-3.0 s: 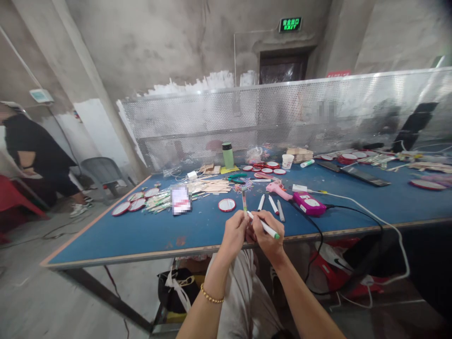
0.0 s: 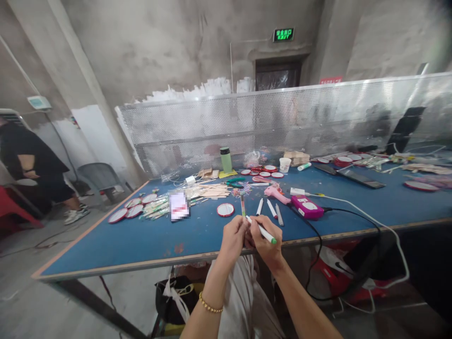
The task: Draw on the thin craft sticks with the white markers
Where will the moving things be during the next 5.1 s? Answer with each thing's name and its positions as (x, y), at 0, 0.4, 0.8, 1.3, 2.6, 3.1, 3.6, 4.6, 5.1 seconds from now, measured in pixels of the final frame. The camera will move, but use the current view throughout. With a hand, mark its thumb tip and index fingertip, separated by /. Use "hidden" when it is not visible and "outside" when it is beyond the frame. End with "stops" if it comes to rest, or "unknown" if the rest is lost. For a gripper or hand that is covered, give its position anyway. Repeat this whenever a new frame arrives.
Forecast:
white marker with green end: (262, 230) (262, 231) (261, 232) (261, 230) (269, 217) (269, 216) (268, 215) (271, 218) (266, 220)
right hand: (255, 221)/(249, 223) (254, 222)/(249, 225) (253, 222)/(248, 225) (254, 221)/(248, 224) (259, 211)/(255, 213) (259, 210)/(255, 209) (256, 211)/(254, 208) (261, 209)/(258, 211) (255, 212)/(254, 219)

